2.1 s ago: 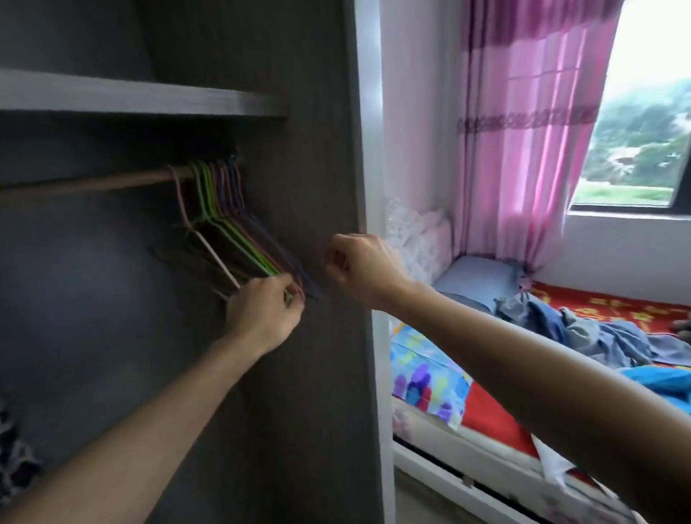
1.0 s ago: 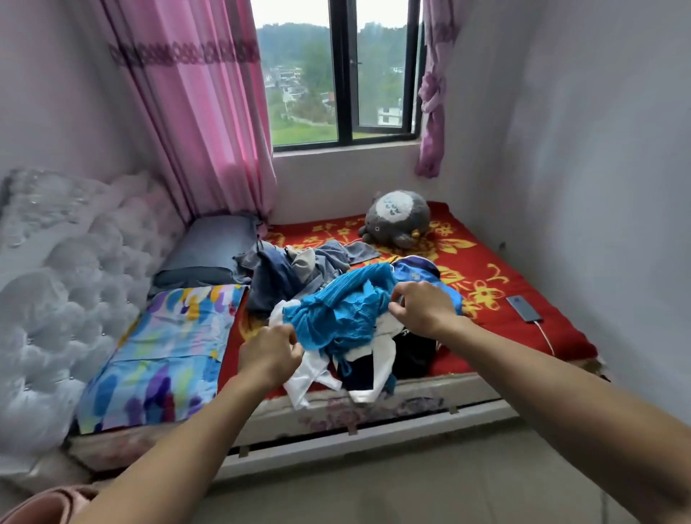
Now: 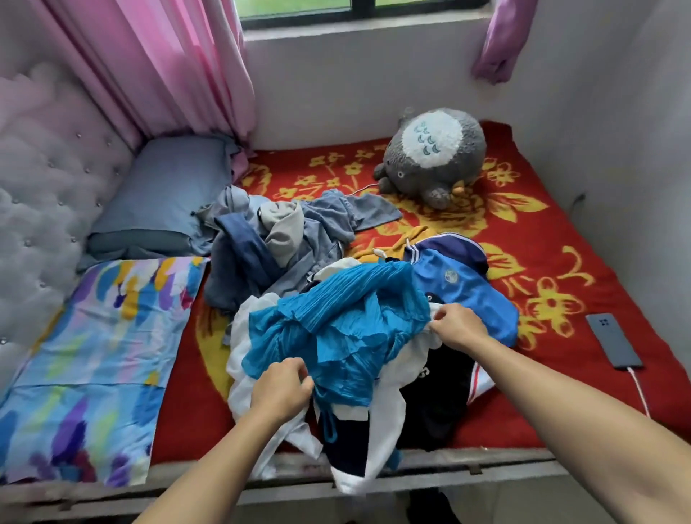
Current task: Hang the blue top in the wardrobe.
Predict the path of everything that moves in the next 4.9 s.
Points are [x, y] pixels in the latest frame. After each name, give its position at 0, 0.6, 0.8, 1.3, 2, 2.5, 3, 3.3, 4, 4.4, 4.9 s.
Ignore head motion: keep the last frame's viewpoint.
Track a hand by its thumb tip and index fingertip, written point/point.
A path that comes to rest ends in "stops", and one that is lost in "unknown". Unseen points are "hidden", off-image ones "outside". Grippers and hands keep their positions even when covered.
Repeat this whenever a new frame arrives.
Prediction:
blue sleeveless top: [340, 326] [340, 316] [339, 316] [371, 326] [249, 360] outside outside outside hidden hidden hidden
left hand: [309, 374]/[308, 377] [321, 376]/[322, 378] [322, 361]/[320, 357] [350, 339]/[351, 345] [122, 438]/[138, 419] outside unknown
right hand: [431, 324]/[432, 327] [386, 312]/[391, 307] [392, 330]/[395, 333] [429, 333]/[428, 335] [274, 262]/[275, 271] outside unknown

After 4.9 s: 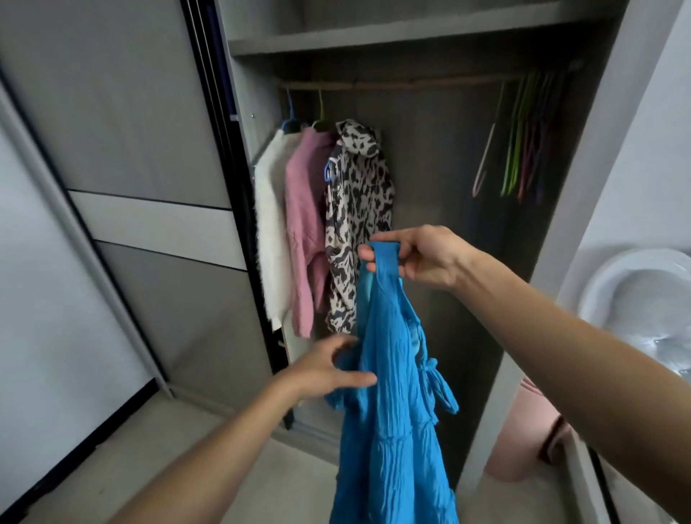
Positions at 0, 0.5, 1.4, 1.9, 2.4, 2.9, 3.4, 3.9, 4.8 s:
blue sleeveless top: [391, 405] [353, 319] [280, 278] [337, 271] [358, 237] [351, 238] [345, 251] [340, 252] [342, 262]
pale pink hanger: [486, 151] [486, 151] [486, 151] [486, 151] [485, 138] [467, 136] [431, 219] [401, 234] [369, 197]
left hand: [380, 380]/[362, 349] [322, 251]/[329, 243] [268, 265]/[278, 259] [332, 208]/[331, 207] [368, 186]/[367, 182] [359, 185]/[360, 183] [349, 191]/[354, 188] [356, 192]/[361, 189] [340, 191]/[340, 194]
right hand: [409, 264]/[373, 245] [407, 253]/[411, 257] [328, 208]/[321, 215] [407, 249]/[406, 258] [480, 160]/[489, 152] [470, 134]/[469, 141] [432, 187]/[426, 206] [392, 206]/[392, 223] [470, 255]/[466, 262]

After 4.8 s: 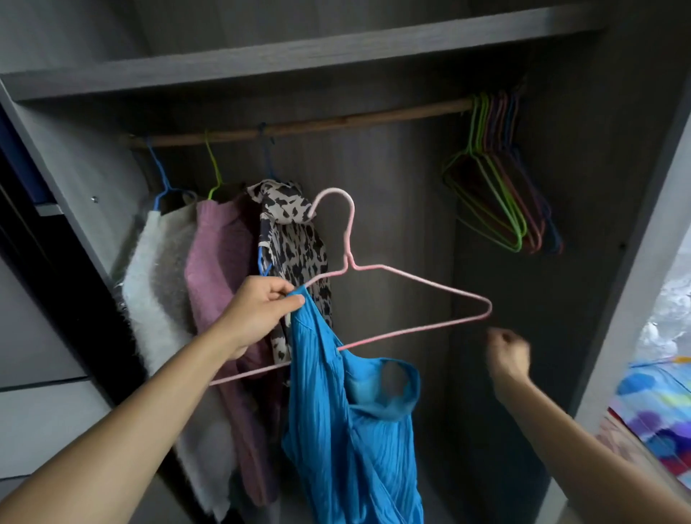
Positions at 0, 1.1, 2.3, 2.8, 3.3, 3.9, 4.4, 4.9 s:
blue sleeveless top: [351, 427] [365, 414] [394, 442] [360, 425] [382, 432] [434, 359] [354, 295] [293, 297]
pale pink hanger: [351, 297] [293, 305] [339, 343] [329, 301] [383, 313] [437, 248] [339, 188] [306, 201]
leopard print shirt: [292, 254] [292, 254] [292, 254] [292, 254] [292, 254] [292, 254] [281, 299] [266, 284]
left hand: [302, 300]/[305, 305] [235, 306]/[239, 305] [304, 350]/[296, 358] [256, 324]/[254, 336] [281, 327]/[290, 327] [308, 249]/[296, 239] [258, 264]/[253, 256] [247, 277]/[250, 271]
right hand: [490, 329]/[482, 336] [443, 315]/[440, 317] [425, 326]/[412, 328] [420, 286]/[442, 302] [391, 289]/[396, 304] [437, 225]/[431, 228] [334, 170]/[328, 168] [316, 187]/[315, 194]

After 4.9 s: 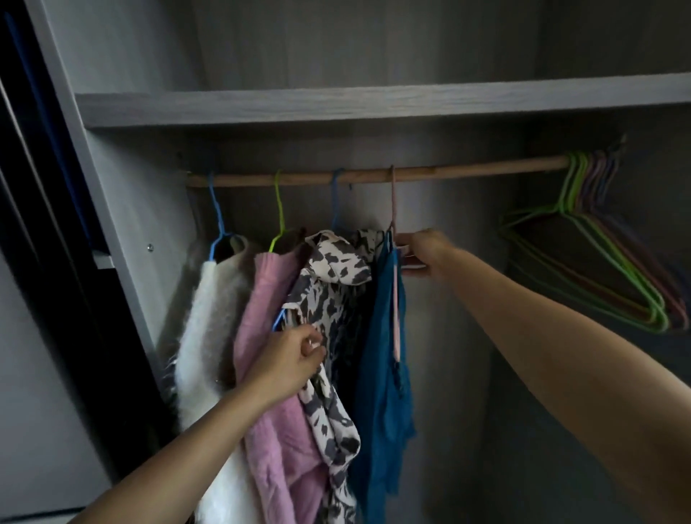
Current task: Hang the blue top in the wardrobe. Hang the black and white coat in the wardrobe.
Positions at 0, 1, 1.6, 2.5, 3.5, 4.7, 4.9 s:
blue sleeveless top: [383, 378] [392, 342] stops
left hand: [324, 349]/[325, 340] outside unknown
right hand: [398, 241]/[395, 249] outside unknown

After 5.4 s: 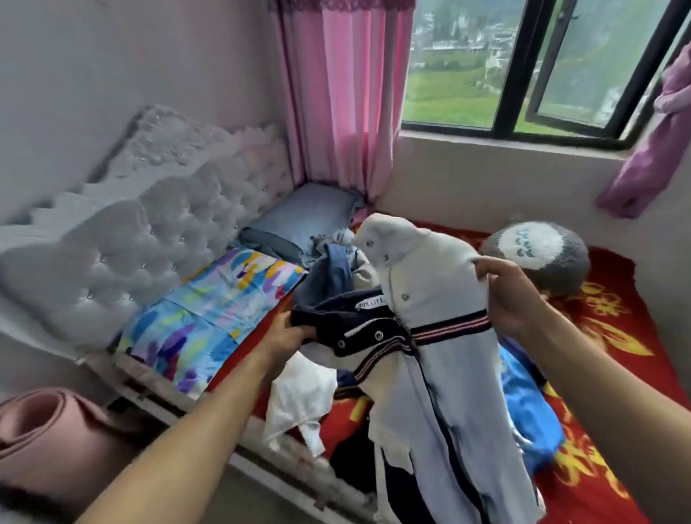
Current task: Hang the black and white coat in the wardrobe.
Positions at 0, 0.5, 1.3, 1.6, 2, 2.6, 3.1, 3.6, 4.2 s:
white and navy coat: [432, 362] outside hidden hidden hidden hidden hidden hidden hidden
left hand: [322, 339]/[326, 325] outside unknown
right hand: [470, 274]/[442, 270] [204, 408]/[186, 399] outside unknown

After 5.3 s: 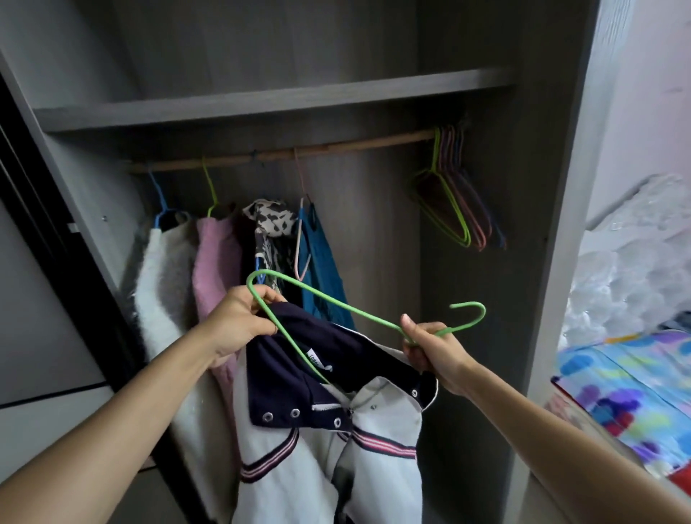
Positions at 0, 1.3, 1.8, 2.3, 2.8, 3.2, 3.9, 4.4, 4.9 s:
white and navy coat: [329, 427] [373, 425] [376, 416] [392, 432] [408, 437] [383, 424] [357, 412] [363, 422] [425, 400]
green hanger: [373, 335] [413, 349] [420, 344] [408, 348] [419, 325] [393, 308] [377, 300] [385, 303] [448, 265]
left hand: [277, 335]/[286, 311] [301, 328]/[307, 328] [306, 312]/[317, 312] [305, 336]/[304, 330] [353, 343]/[337, 314] [320, 312]/[307, 313] [303, 311]/[289, 317] [307, 310]/[302, 306] [373, 273]/[366, 276]
right hand: [398, 318]/[408, 355] [438, 349]/[471, 376] [440, 336]/[461, 366] [392, 338]/[409, 352] [401, 303]/[412, 323] [438, 338]/[438, 336] [410, 305]/[409, 305] [462, 322]/[448, 324] [495, 296]/[516, 316]

